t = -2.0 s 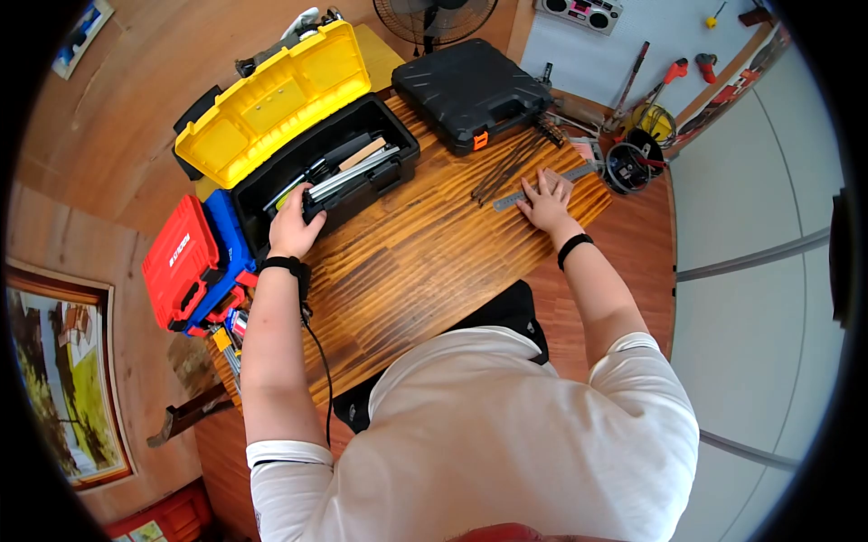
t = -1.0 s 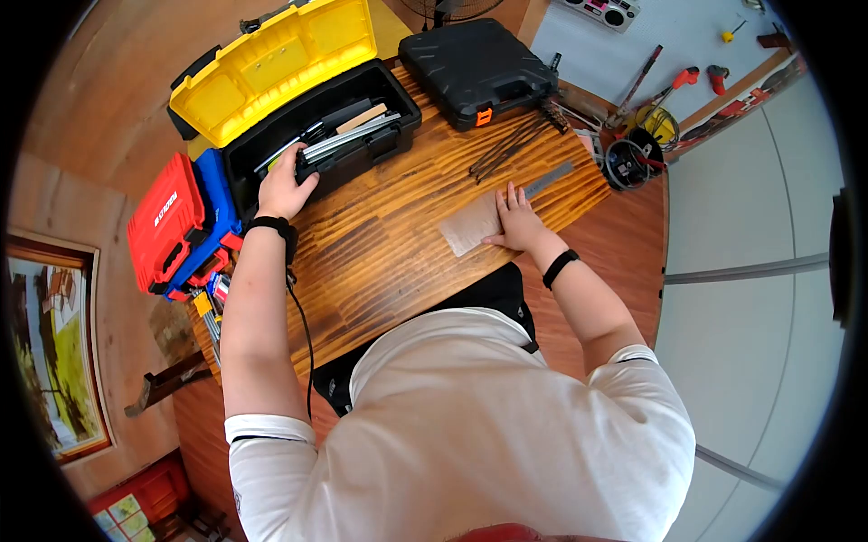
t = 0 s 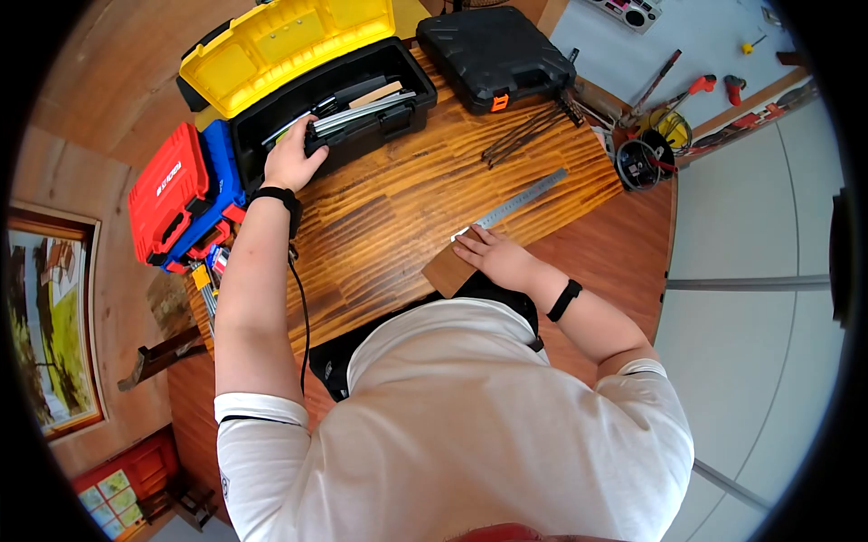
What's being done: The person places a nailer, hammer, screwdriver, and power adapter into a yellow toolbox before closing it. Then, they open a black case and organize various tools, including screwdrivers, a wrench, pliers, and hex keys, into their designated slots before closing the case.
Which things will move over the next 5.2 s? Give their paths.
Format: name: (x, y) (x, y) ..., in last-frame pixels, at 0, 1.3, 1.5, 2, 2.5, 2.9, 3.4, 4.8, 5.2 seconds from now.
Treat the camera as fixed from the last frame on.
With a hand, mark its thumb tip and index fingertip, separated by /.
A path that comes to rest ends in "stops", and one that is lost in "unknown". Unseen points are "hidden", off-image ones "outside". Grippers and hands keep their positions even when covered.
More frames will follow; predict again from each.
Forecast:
steel ruler: (511, 206) (481, 256) (480, 261) (480, 262) (469, 231) (388, 94) (356, 97) (369, 95) (369, 95)
thin brown sheet: (457, 264) (481, 255) (483, 261) (475, 263) (482, 238) (432, 99) (346, 103) hidden hidden
bunch of long black hex keys: (522, 135) (522, 135) (522, 135) (522, 135) (522, 135) (522, 135) hidden (464, 156) outside
right hand: (478, 257)/(457, 240) (504, 256)/(486, 237) (507, 256)/(490, 240) (502, 254)/(486, 233) (514, 242)/(504, 231) (447, 101)/(443, 96) (357, 97)/(355, 93) (473, 153)/(472, 145) outside/(375, 7)

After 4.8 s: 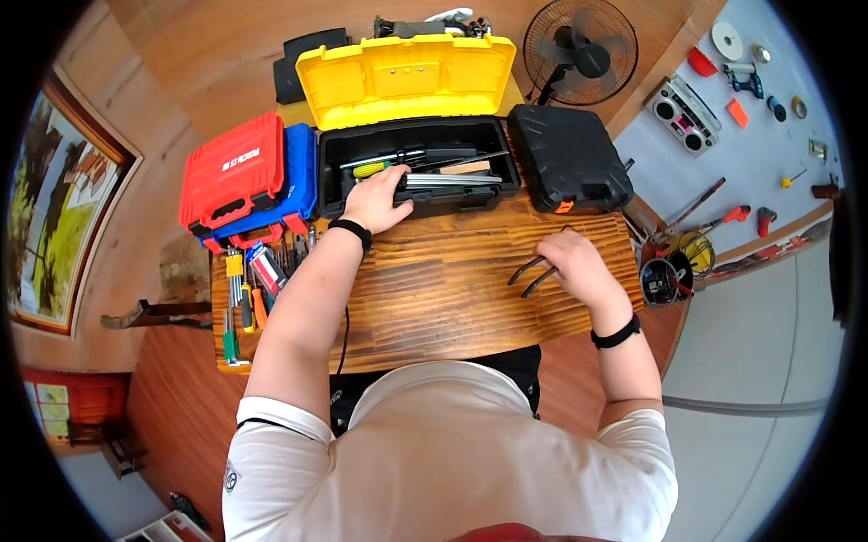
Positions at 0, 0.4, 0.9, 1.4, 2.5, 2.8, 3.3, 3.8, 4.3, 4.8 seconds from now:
steel ruler: (458, 161) (458, 161) (458, 161) hidden (452, 163) (451, 163) (465, 149) (479, 144) (447, 135) (404, 165)
bunch of long black hex keys: (545, 263) (551, 112) (456, 98) (413, 123) (417, 152) stops
right hand: (546, 258)/(549, 251) (530, 92)/(519, 106) (475, 59)/(476, 70) (412, 101)/(407, 105) (504, 151)/(502, 150) (503, 149)/(500, 153) (510, 130)/(510, 134) (544, 118)/(545, 118) (533, 110)/(534, 108) (466, 136)/(466, 123)

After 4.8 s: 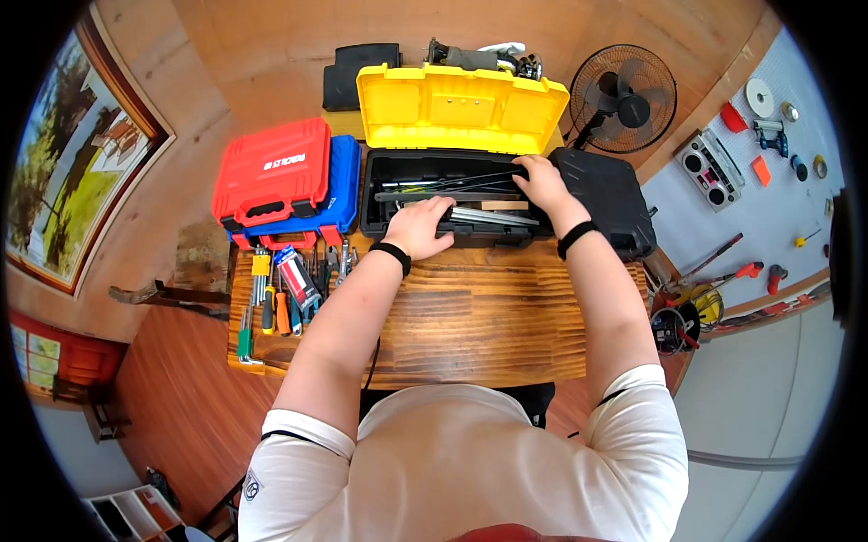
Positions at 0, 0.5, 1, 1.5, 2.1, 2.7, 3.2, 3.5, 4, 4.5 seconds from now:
steel ruler: (450, 196) (472, 204) (472, 204) hidden hidden hidden hidden hidden hidden hidden
yellow and black toolbox: (454, 172) (454, 172) (461, 172) (464, 186) (462, 194) (462, 195) (462, 192) (458, 173) (451, 164) (452, 164)
left hand: (450, 232)/(451, 201) (428, 148)/(427, 122) (383, 107)/(395, 73) (380, 194)/(395, 148) (389, 239)/(379, 195) (386, 213)/(370, 184) (387, 211)/(369, 180) (385, 185)/(370, 155) (376, 169)/(363, 142) (361, 303)/(365, 298)
right hand: (512, 176)/(513, 162) (478, 215)/(475, 201) (506, 208)/(510, 186) (571, 239)/(589, 225) (548, 220)/(560, 208) (551, 207)/(550, 202) (551, 203)/(549, 201) (541, 180)/(538, 178) (530, 177)/(535, 173) (594, 266)/(612, 240)

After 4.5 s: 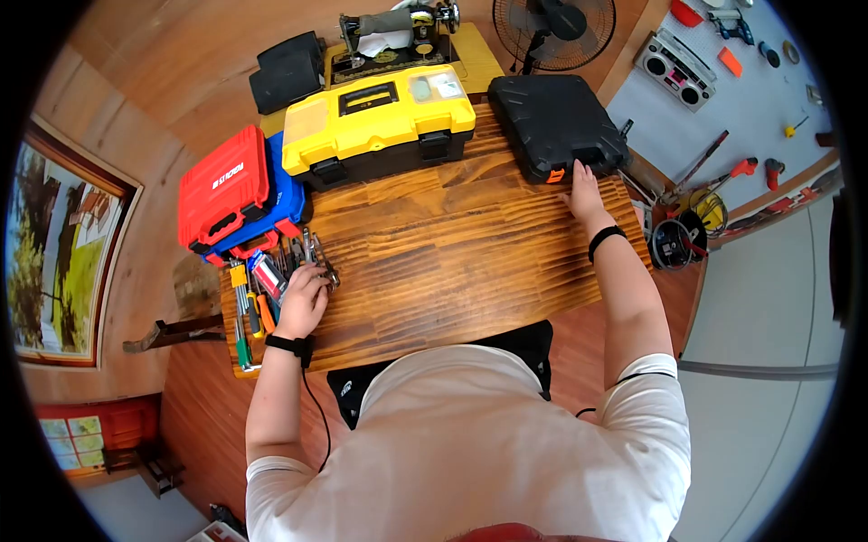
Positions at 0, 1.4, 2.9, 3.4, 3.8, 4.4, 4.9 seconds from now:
yellow and black toolbox: (378, 125) (378, 125) (512, 95) (543, 89) stops
black tool case with orange latch: (557, 125) (441, 245) (431, 227) (431, 227) (431, 227) (409, 246) (410, 245)
left hand: (322, 284)/(325, 278) (318, 281)/(322, 271) (453, 108)/(426, 86) (494, 92)/(476, 77) (376, 238)/(381, 217) (353, 332)/(337, 288) (381, 342)/(340, 289)
right hand: (563, 189)/(575, 157) (454, 326)/(450, 313) (555, 103)/(556, 85) (591, 100)/(589, 85) (592, 107)/(592, 88) (512, 178)/(523, 143) (485, 101)/(480, 87)

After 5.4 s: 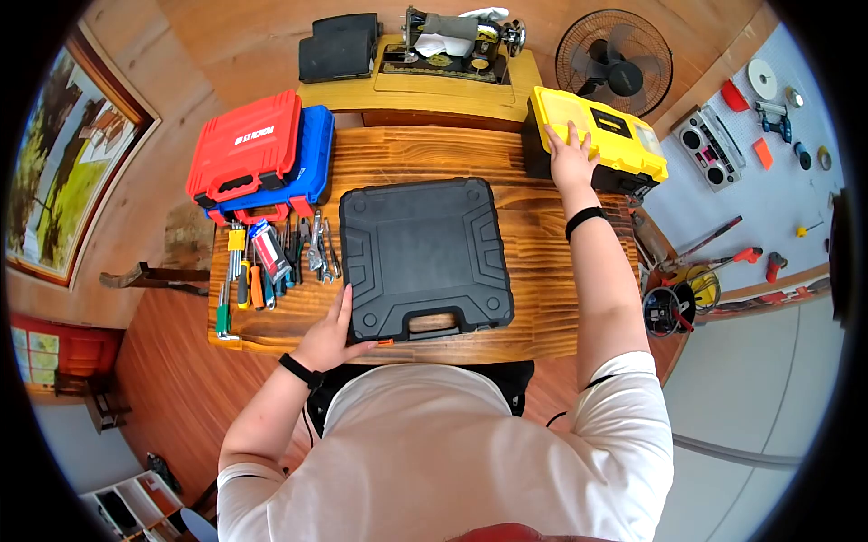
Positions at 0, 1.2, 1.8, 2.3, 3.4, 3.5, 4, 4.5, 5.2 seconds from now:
yellow and black toolbox: (595, 140) (628, 166) stops
black tool case with orange latch: (426, 257) (420, 242) (419, 241) (416, 245) (409, 220) (410, 218) (441, 249) (466, 241) (465, 232)
left hand: (372, 345)/(345, 281) (365, 311)/(337, 286) (355, 318)/(357, 300) (356, 317)/(351, 291) (362, 329)/(367, 299) (361, 330)/(367, 301) (368, 331)/(369, 307) (385, 320)/(380, 301) (260, 287)/(255, 272)
right hand: (551, 140)/(547, 125) (475, 288)/(503, 254) (475, 307)/(504, 264) (478, 319)/(513, 265) (500, 99)/(522, 84) (500, 105)/(521, 87) (570, 121)/(592, 117) (571, 200)/(588, 182) (527, 268)/(546, 242)

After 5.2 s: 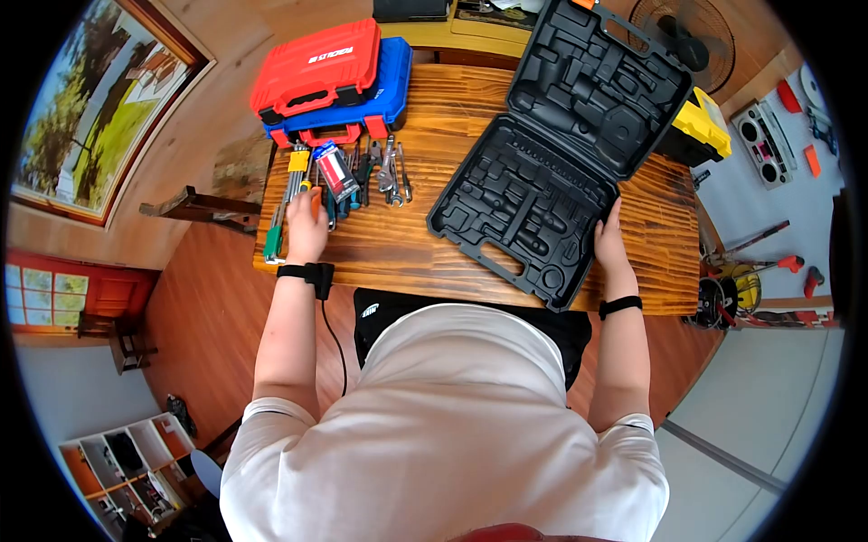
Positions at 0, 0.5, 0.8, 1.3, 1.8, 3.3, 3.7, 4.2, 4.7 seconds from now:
yellow and black screwdriver: (302, 197) (302, 195) (284, 193) (495, 204) (517, 210) (500, 199) stops
orange-handled screwdriver: (316, 201) (316, 201) (316, 201) (316, 201) (316, 201) (279, 196) (480, 205) (540, 211) (542, 216)
left hand: (322, 205)/(319, 189) (303, 204)/(290, 187) (284, 207)/(269, 187) (437, 204)/(480, 182) (484, 197)/(491, 185) (280, 205)/(280, 195) (432, 213)/(450, 184) (501, 219)/(512, 192) (408, 190)/(404, 188)
right hand: (599, 217)/(620, 194) (600, 219)/(620, 196) (599, 217)/(620, 196) (543, 223)/(550, 185) (550, 233)/(557, 236) (565, 222)/(563, 236) (542, 244)/(551, 188) (558, 208)/(542, 199) (545, 202)/(536, 197)

